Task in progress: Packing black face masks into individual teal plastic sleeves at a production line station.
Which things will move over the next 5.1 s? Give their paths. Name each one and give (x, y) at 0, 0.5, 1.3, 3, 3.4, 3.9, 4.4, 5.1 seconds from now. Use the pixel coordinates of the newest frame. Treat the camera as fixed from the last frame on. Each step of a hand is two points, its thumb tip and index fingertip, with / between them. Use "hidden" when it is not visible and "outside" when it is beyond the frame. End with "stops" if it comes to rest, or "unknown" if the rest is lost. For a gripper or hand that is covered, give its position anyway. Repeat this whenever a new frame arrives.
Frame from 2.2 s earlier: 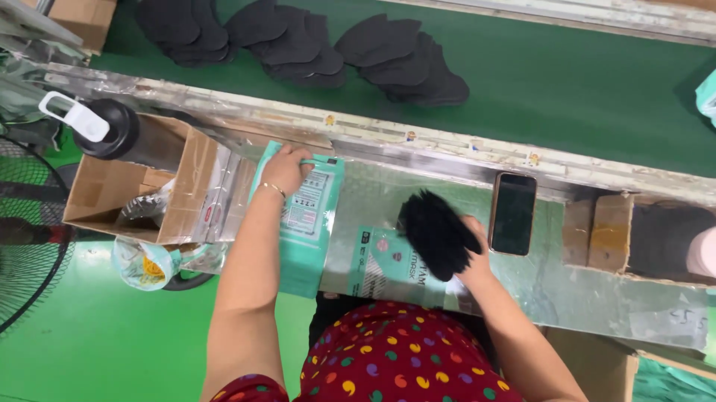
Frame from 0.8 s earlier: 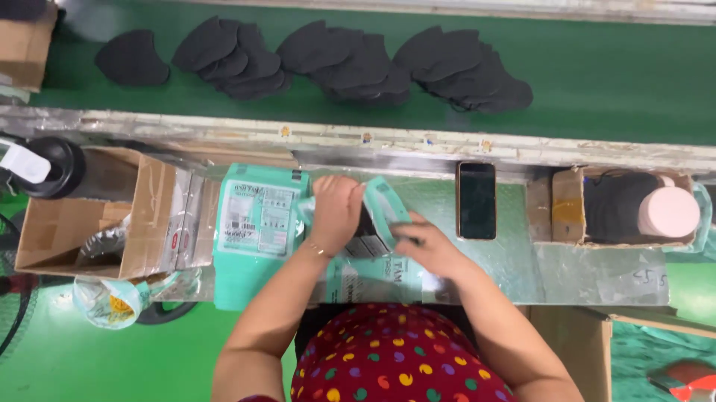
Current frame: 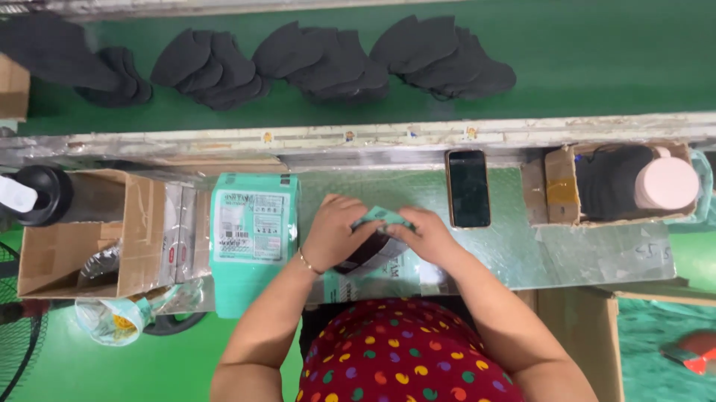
stack of black face masks: (365, 250) (379, 214) (666, 47) (666, 47) (666, 47) (666, 47) (666, 47) hidden
teal plastic sleeve: (371, 242) (395, 214) (665, 45) (665, 45) (665, 45) (665, 45) (665, 45) hidden
stack of black face masks: (442, 58) (442, 58) (460, 219) (397, 225) (410, 213) (370, 220) (369, 238) (417, 195)
teal plastic sleeve: (254, 234) (254, 234) (254, 234) (274, 206) (324, 210) (355, 234) (380, 228) (421, 193)
left hand: (379, 226)/(363, 222) (375, 184)/(371, 181) (422, 195)/(452, 180) (308, 205)/(314, 195) (367, 244)/(379, 229) (366, 199)/(365, 201) (384, 209)/(378, 203) (387, 159)/(388, 152)
right hand: (388, 232)/(391, 226) (429, 219)/(428, 213) (452, 216)/(479, 177) (419, 216)/(405, 211) (391, 234)/(390, 216) (391, 238)/(383, 230) (403, 227)/(403, 211) (466, 199)/(466, 201)

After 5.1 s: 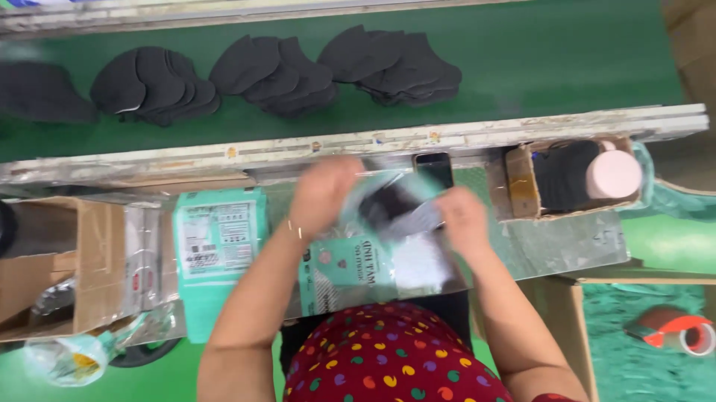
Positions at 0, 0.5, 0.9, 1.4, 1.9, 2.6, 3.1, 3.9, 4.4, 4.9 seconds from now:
stack of black face masks: (388, 208) (541, 126) stops
teal plastic sleeve: (392, 205) (542, 118) stops
stack of black face masks: (390, 65) (394, 62) (370, 244) (356, 235) (361, 266) (375, 236) (380, 239) (352, 233) (324, 262) (335, 278)
teal plastic sleeve: (220, 248) (220, 248) (220, 248) (220, 248) (220, 248) (225, 246) (235, 232) (311, 270) (323, 261) (335, 278)
left hand: (355, 173)/(355, 166) (406, 89)/(409, 69) (352, 259)/(345, 206) (348, 263)/(339, 202) (336, 262)/(345, 235) (231, 198)/(218, 189) (259, 212)/(260, 209) (322, 219)/(318, 218) (342, 217)/(335, 217) (354, 242)/(345, 239)
right hand: (437, 206)/(438, 207) (448, 217)/(450, 199) (390, 252)/(391, 209) (365, 254)/(396, 191) (361, 267)/(362, 234) (383, 246)/(374, 231) (379, 239)/(381, 224) (358, 252)/(355, 241) (365, 253)/(364, 242) (360, 242)/(360, 235)

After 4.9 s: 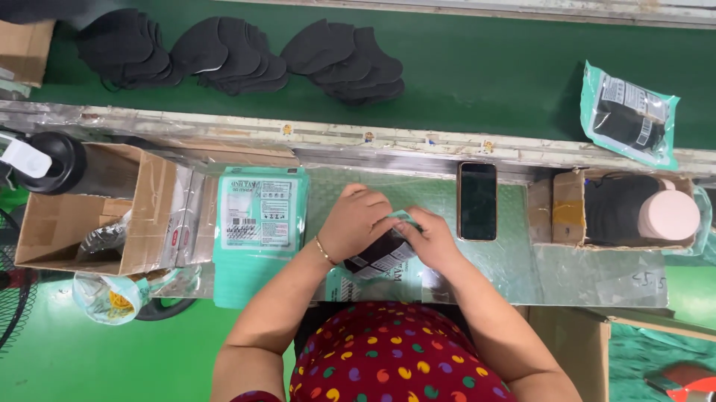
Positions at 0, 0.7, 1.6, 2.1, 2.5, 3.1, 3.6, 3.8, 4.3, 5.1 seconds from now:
stack of black face masks: (377, 250) (550, 126) (641, 77) stops
teal plastic sleeve: (383, 246) (534, 120) (624, 68) stops
stack of black face masks: (342, 61) (334, 70) (391, 224) (410, 217) (408, 212) (406, 210) (379, 243) (365, 234) (370, 254) (469, 137)
teal plastic sleeve: (260, 224) (260, 224) (260, 224) (263, 216) (273, 203) (353, 225) (370, 243) (368, 230) (376, 245) (463, 146)
left hand: (394, 222)/(386, 218) (364, 106)/(330, 58) (376, 251)/(374, 181) (279, 171)/(274, 163) (303, 191)/(307, 184) (367, 208)/(366, 192) (389, 214)/(385, 215) (377, 201)/(371, 201) (392, 229)/(383, 225) (343, 128)/(325, 101)
right hand: (397, 226)/(397, 219) (491, 194)/(486, 183) (399, 236)/(402, 202) (409, 238)/(407, 221) (399, 238)/(400, 218) (395, 227)/(393, 212) (382, 257)/(381, 248) (393, 243)/(390, 231) (390, 242)/(397, 211) (461, 195)/(453, 190)

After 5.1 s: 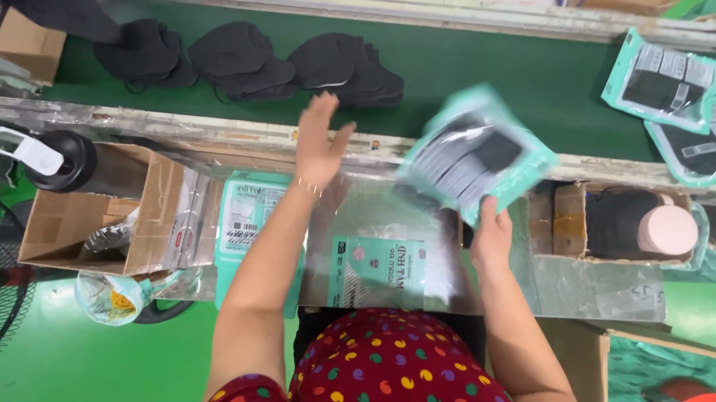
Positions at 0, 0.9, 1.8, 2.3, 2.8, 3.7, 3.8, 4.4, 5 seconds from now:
stack of black face masks: (483, 145) (673, 103) stops
teal plastic sleeve: (478, 154) (665, 89) stops
stack of black face masks: (345, 70) (398, 221) (408, 227) (411, 231) (418, 203) (380, 234) (374, 240) (378, 254) (573, 86)
teal plastic sleeve: (252, 229) (252, 229) (276, 219) (275, 216) (343, 198) (380, 231) (384, 239) (385, 250) (570, 77)
stack of black face masks: (241, 60) (241, 60) (241, 60) (241, 60) (241, 60) (241, 60) (241, 60) (241, 60) (361, 52)
left hand: (356, 131)/(340, 104) (390, 255)/(385, 187) (294, 181)/(285, 178) (292, 181)/(286, 176) (363, 234)/(377, 226) (388, 210)/(380, 201) (391, 220)/(383, 209) (391, 226)/(380, 225) (382, 97)/(365, 50)
right hand: (471, 202)/(463, 197) (397, 245)/(418, 193) (412, 234)/(414, 214) (417, 236)/(419, 221) (401, 222)/(404, 204) (401, 247)/(398, 223) (402, 246)/(398, 227) (399, 231)/(403, 225) (469, 199)/(467, 187)

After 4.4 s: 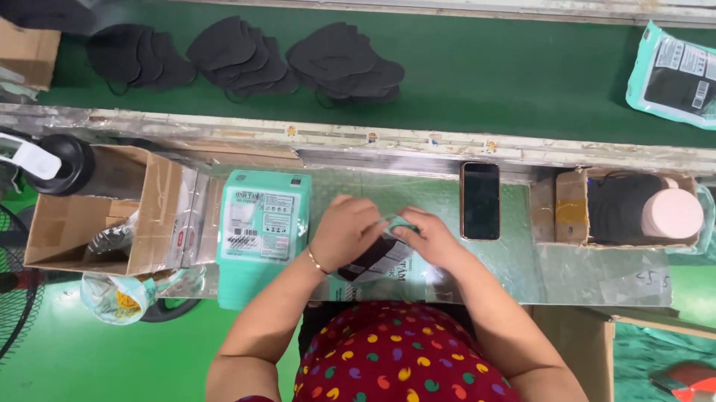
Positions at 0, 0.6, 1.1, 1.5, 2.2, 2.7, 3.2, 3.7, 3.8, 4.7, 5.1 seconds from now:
stack of black face masks: (370, 256) (563, 77) stops
teal plastic sleeve: (377, 251) (559, 68) stops
stack of black face masks: (345, 63) (348, 53) (400, 219) (396, 222) (376, 238) (403, 212) (405, 211) (373, 230) (373, 252) (358, 253) (363, 243)
teal plastic sleeve: (263, 229) (263, 229) (263, 229) (263, 229) (263, 229) (269, 222) (313, 220) (341, 239) (361, 255) (361, 249) (369, 244)
left hand: (386, 226)/(374, 225) (373, 96)/(354, 48) (381, 239)/(379, 184) (379, 238)/(367, 177) (358, 237)/(370, 214) (287, 194)/(280, 189) (355, 242)/(366, 235) (368, 210)/(367, 209) (385, 222)/(388, 220) (378, 226)/(374, 223) (371, 213)/(364, 212)
right hand: (395, 230)/(398, 224) (465, 196)/(462, 183) (405, 239)/(416, 191) (400, 233)/(399, 208) (390, 246)/(392, 218) (399, 228)/(399, 207) (395, 226)/(395, 209) (391, 249)/(391, 247) (386, 257)/(388, 253) (390, 231)/(390, 226) (405, 233)/(412, 235)

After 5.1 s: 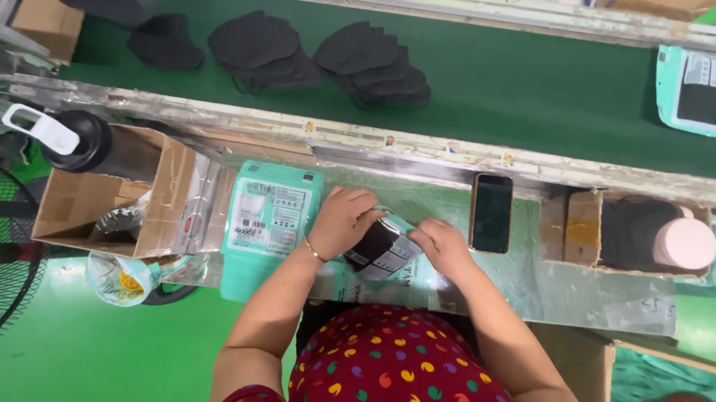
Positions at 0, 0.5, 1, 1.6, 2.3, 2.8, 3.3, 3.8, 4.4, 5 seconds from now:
stack of black face masks: (375, 242) (609, 96) stops
teal plastic sleeve: (381, 245) (609, 87) stops
stack of black face masks: (371, 65) (376, 55) (414, 208) (409, 217) (417, 224) (421, 215) (393, 250) (380, 254) (385, 249) (554, 81)
teal plastic sleeve: (270, 220) (270, 220) (270, 220) (270, 220) (303, 200) (365, 222) (376, 250) (385, 251) (388, 244) (550, 70)
left hand: (382, 211)/(375, 209) (394, 92)/(378, 48) (396, 228)/(399, 170) (367, 226)/(380, 193) (333, 203)/(334, 197) (377, 211)/(372, 189) (399, 219)/(396, 215) (395, 230)/(390, 226) (387, 221)/(380, 218) (297, 86)/(268, 48)
right hand: (413, 233)/(420, 235) (467, 211)/(461, 200) (417, 232)/(441, 190) (413, 235)/(420, 204) (405, 240)/(402, 220) (400, 235)/(401, 215) (390, 260)/(389, 250) (403, 233)/(402, 227) (408, 233)/(416, 231) (451, 224)/(442, 220)

